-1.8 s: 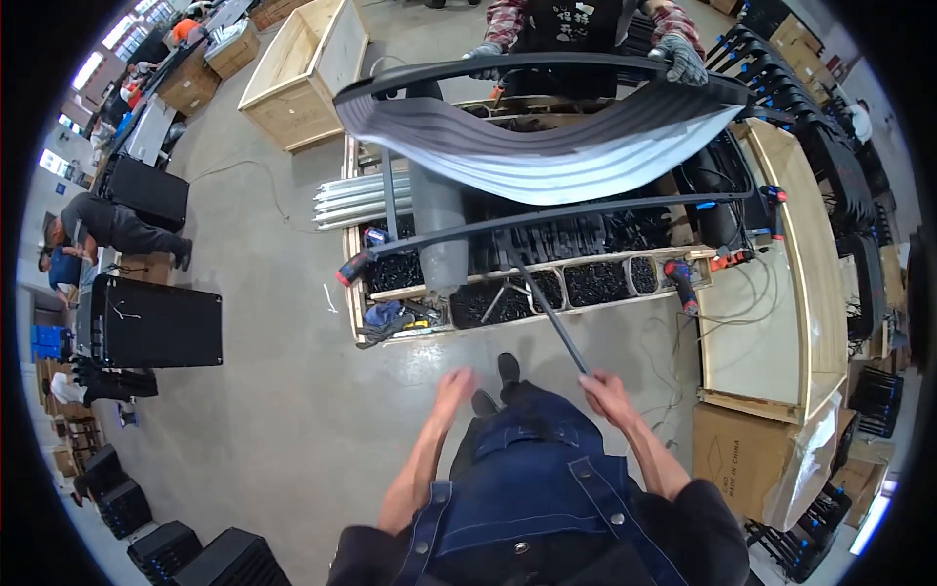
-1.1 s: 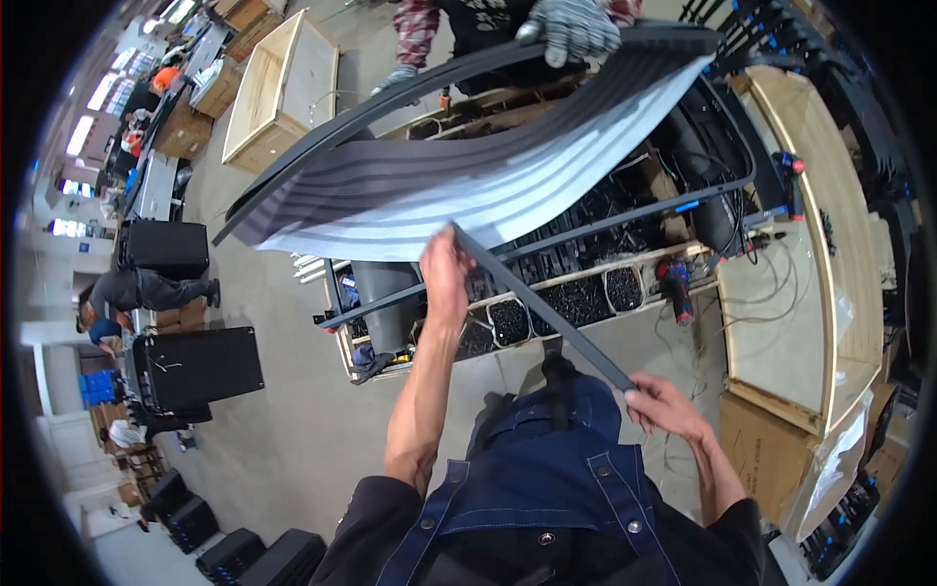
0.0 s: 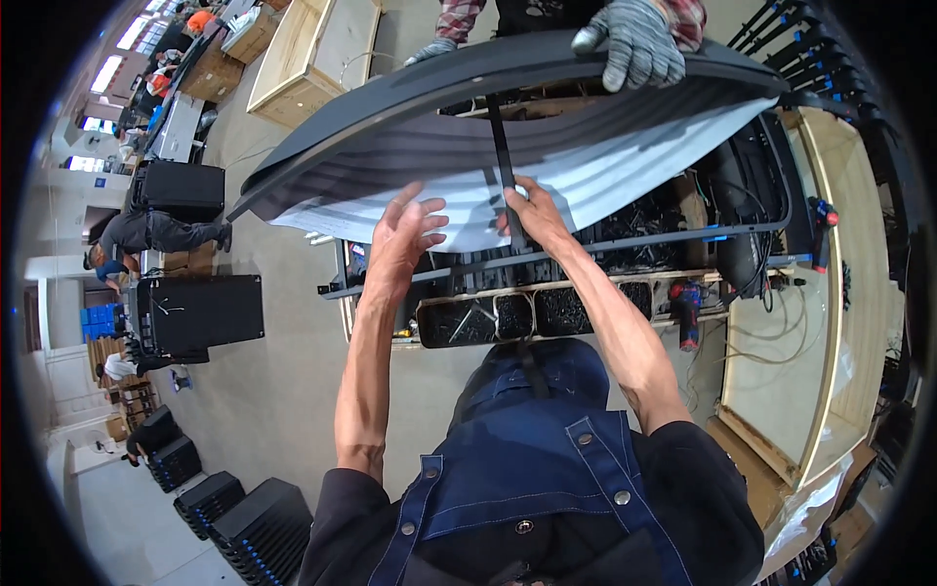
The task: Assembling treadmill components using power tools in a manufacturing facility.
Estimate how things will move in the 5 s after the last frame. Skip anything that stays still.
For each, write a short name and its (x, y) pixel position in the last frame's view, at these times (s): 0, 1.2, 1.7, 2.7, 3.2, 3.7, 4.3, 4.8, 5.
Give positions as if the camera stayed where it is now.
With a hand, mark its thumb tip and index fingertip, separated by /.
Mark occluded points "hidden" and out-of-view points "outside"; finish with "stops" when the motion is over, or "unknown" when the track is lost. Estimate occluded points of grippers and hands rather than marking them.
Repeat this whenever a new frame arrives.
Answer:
black metal crossbar: (505, 168) (502, 189) (513, 219) hidden hidden hidden hidden hidden hidden
dark gray treadmill deck with belt: (490, 125) (478, 103) (500, 119) (506, 174) (520, 154) (532, 151) (516, 165) stops
black pneumatic screwdriver: (783, 280) (783, 280) (783, 280) (783, 280) (783, 280) (783, 280) (783, 280) (776, 287) (789, 299)
left hand: (408, 204)/(418, 188) (325, 162)/(357, 159) (355, 215)/(371, 214) (401, 280)/(413, 289) (378, 286)/(400, 272) (358, 282)/(384, 275) (514, 369)/(512, 380) (529, 389)/(526, 396) (505, 371)/(504, 378)
right hand: (508, 191)/(507, 183) (519, 204)/(518, 203) (762, 143)/(739, 133) (737, 209)/(735, 219) (739, 216)/(734, 216) (726, 217)/(724, 216) (772, 305)/(772, 312) (764, 288)/(766, 292) (793, 291)/(793, 291)

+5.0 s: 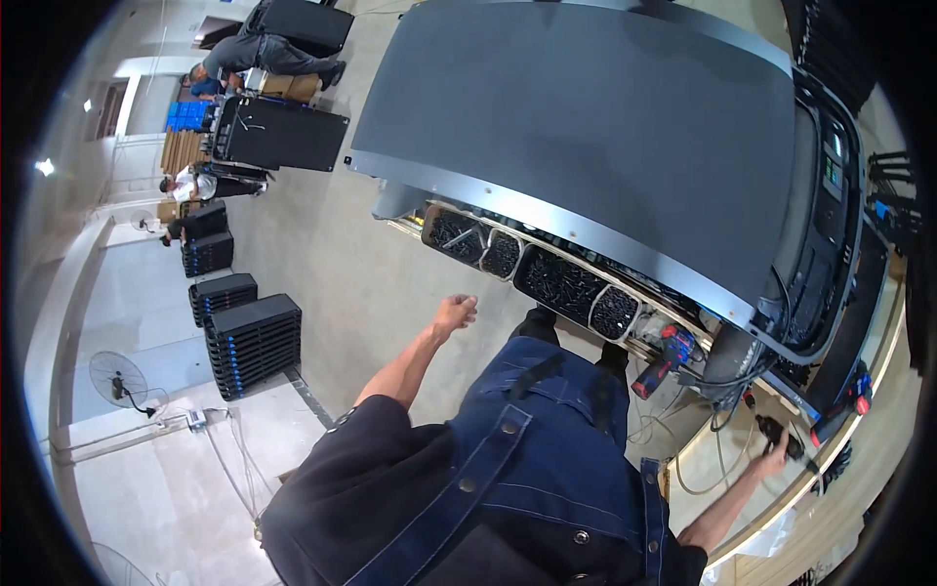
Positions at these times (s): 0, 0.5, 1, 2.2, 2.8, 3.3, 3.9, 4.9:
dark gray treadmill deck with belt: (586, 139) (586, 139) (586, 139) (586, 139) (586, 139) (565, 100) (545, 95) (516, 101)
black pneumatic screwdriver: (776, 435) outside outside (594, 274) (507, 163) (471, 158) (468, 154) (478, 175)
small bolt with washer: hidden hidden hidden (504, 271) (477, 189) (421, 192) hidden hidden
left hand: (475, 296)/(474, 302) (471, 229)/(467, 223) (462, 238)/(463, 233) (492, 268)/(505, 266) (504, 190)/(522, 206) (453, 182)/(481, 193) (459, 180)/(483, 190) (460, 181)/(483, 184)

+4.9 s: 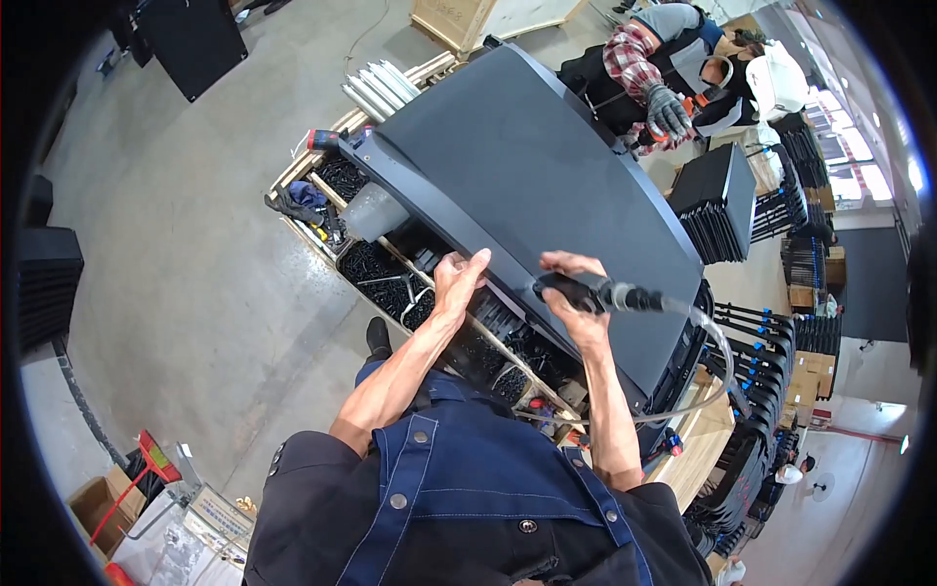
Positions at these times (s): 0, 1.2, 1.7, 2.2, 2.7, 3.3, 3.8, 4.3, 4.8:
dark gray treadmill deck with belt: (534, 198) (533, 202) (520, 195) (526, 186) (504, 192) (506, 197) (508, 195) (510, 189) (504, 181)
black pneumatic screwdriver: (586, 293) (577, 305) (602, 271) (607, 264) (592, 278) (601, 270) (615, 272) (623, 266) (630, 256)
small bolt with washer: hidden hidden (526, 288) (529, 283) (514, 283) (544, 284) (562, 283) (573, 277) (580, 280)
left hand: (484, 251)/(477, 254) (485, 250)/(480, 253) (484, 251)/(477, 253) (500, 282)/(506, 286) (528, 301)/(538, 285) (555, 319)/(565, 311) (558, 319)/(566, 304) (550, 313)/(564, 293) (551, 316)/(563, 294)
right hand: (548, 289)/(565, 261) (540, 298)/(556, 273) (570, 268)/(588, 239) (566, 268)/(583, 238) (563, 287)/(594, 245) (600, 261)/(620, 223) (624, 257)/(632, 223) (631, 248)/(640, 220) (638, 234)/(644, 209)

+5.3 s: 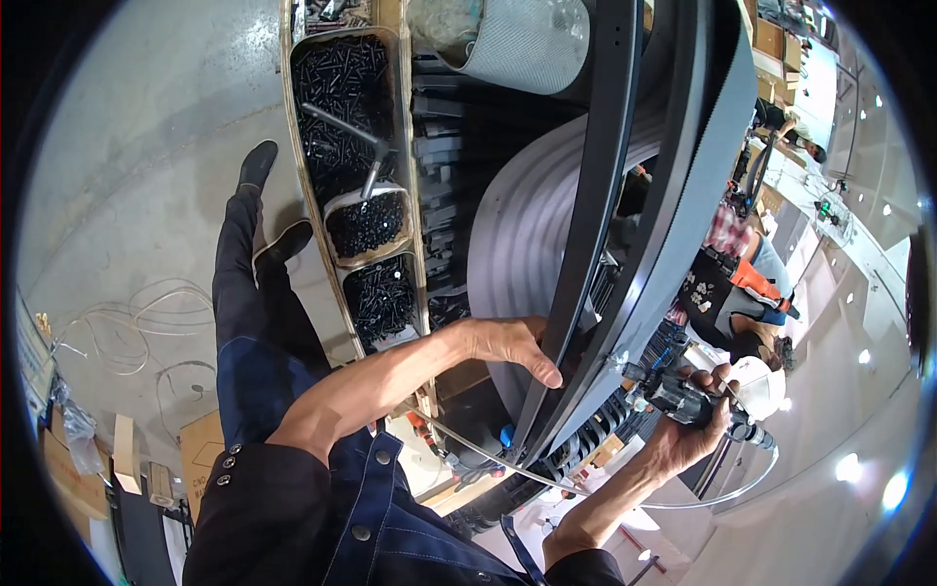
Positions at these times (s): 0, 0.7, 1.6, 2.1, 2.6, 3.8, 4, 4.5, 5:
dark gray treadmill deck with belt: (688, 212) (695, 210) (659, 230) (636, 207) (595, 198) stops
black pneumatic screwdriver: (685, 401) (699, 396) (656, 450) (687, 437) (659, 450) stops
silver socket wrench: (354, 130) (354, 130) (354, 130) (354, 130) (354, 130) (266, 352) (342, 432) (519, 485) (543, 515)
small bolt with washer: (612, 362) hidden (592, 357) (599, 363) hidden hidden hidden hidden hidden
small black nut: hidden hidden hidden hidden hidden hidden (419, 324) (538, 485) (542, 490)
left hand: (556, 383)/(577, 363) (572, 403)/(591, 363) (570, 402)/(580, 357) (559, 374)/(564, 327) (405, 254)/(408, 231) (341, 279)/(329, 285) (413, 352)/(397, 334) (519, 488)/(510, 462) (525, 503)/(543, 496)
right hand: (726, 405)/(738, 381) (737, 400)/(749, 373) (665, 448)/(700, 436) (653, 422)/(695, 396) (566, 384)/(586, 364) (369, 249)/(367, 243) (463, 332)/(447, 311) (535, 485)/(550, 481) (534, 490)/(552, 490)

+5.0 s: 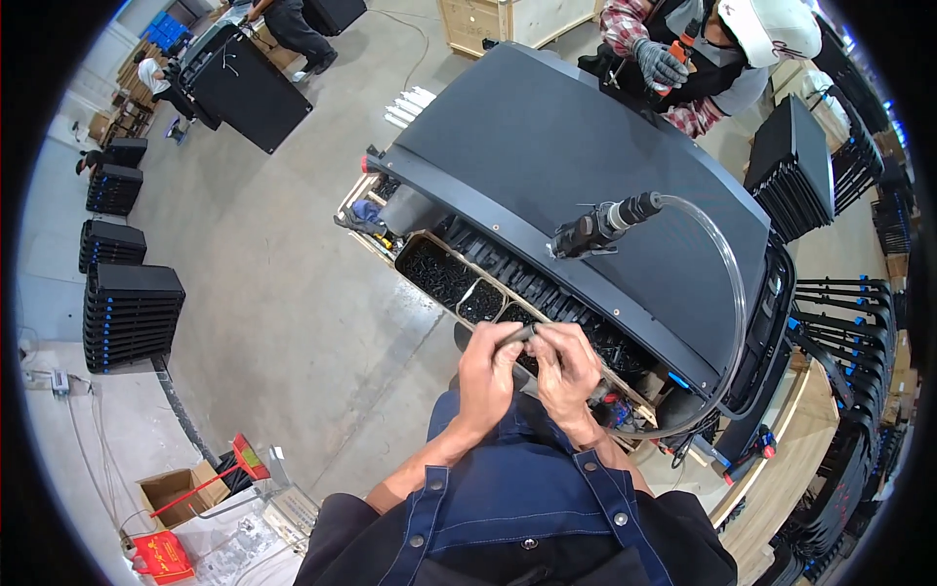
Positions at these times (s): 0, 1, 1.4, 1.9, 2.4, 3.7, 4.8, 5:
dark gray treadmill deck with belt: (578, 190) (578, 190) (578, 190) (578, 190) (578, 190) (578, 190) (620, 218) (613, 213)
black pneumatic screwdriver: (596, 227) (594, 238) (568, 216) (561, 212) (564, 217) (655, 289) (685, 467) (685, 462)
silver socket wrench: (515, 337) (509, 332) (534, 320) (534, 305) (529, 294) (448, 280) stops
left hand: (519, 343)/(517, 328) (541, 288)/(539, 294) (565, 273)/(567, 276) (561, 268)/(561, 264) (560, 256)/(560, 246) (498, 285)/(502, 279) (513, 222)/(519, 238) (495, 219)/(501, 235)
right hand: (534, 337)/(539, 327) (587, 265)/(628, 224) (547, 233)/(586, 194) (547, 230)/(577, 193) (554, 231)/(580, 199) (647, 276)/(690, 262) (677, 460)/(683, 465) (678, 466)/(681, 470)

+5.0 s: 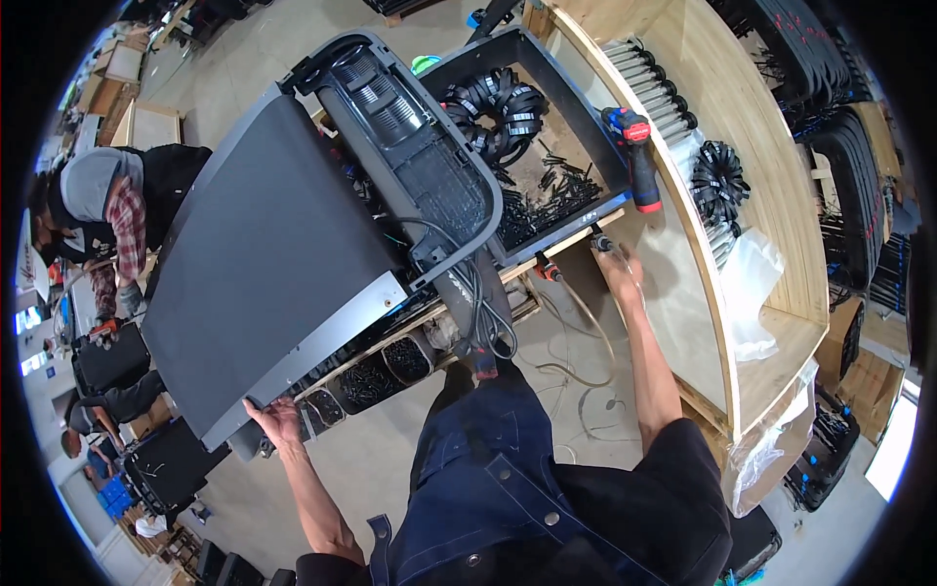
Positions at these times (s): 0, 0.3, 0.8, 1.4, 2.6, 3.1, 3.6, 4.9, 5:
dark gray treadmill deck with belt: (263, 271) (279, 261) (259, 287) stops
orange pneumatic screwdriver: (546, 268) (546, 268) (571, 266) (619, 305) (446, 427) (443, 370) (475, 347) (417, 272) (414, 268)
small black screws: hidden hidden hidden hidden (374, 430) (365, 417) (383, 399) (440, 367) (431, 373)
left hand: (244, 402)/(260, 394) (244, 392)/(261, 382) (344, 392)/(349, 389) (369, 378)/(354, 371) (363, 432)/(375, 420) (353, 425)/(367, 415) (377, 402)/(379, 395) (420, 360)/(436, 350) (410, 368)/(429, 360)
right hand: (599, 256)/(612, 247) (558, 336)/(561, 330) (564, 275)/(575, 257) (590, 310)/(600, 295) (380, 477)/(384, 416) (390, 402)/(394, 354) (424, 366)/(439, 318) (340, 334)/(319, 304) (342, 334)/(322, 304)

